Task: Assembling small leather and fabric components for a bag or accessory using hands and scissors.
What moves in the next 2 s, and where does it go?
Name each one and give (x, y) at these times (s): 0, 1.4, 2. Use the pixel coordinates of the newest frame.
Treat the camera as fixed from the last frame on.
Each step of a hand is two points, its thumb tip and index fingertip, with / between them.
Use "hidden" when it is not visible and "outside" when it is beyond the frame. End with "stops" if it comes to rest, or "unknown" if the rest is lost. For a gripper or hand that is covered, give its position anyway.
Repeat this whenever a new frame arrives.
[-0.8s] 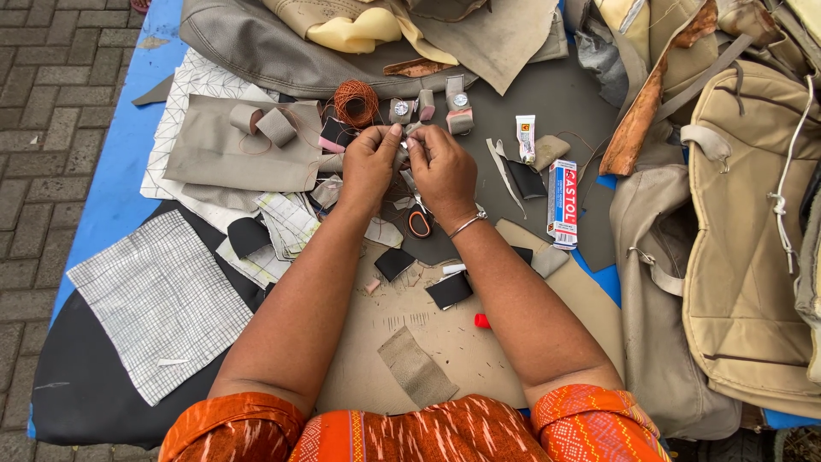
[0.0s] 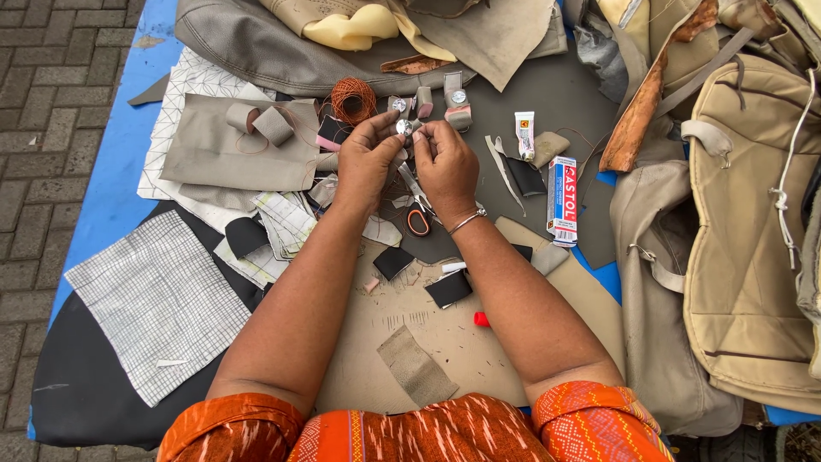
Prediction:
right hand: (419, 134)/(420, 135) (416, 138)/(414, 133) (416, 142)/(418, 119)

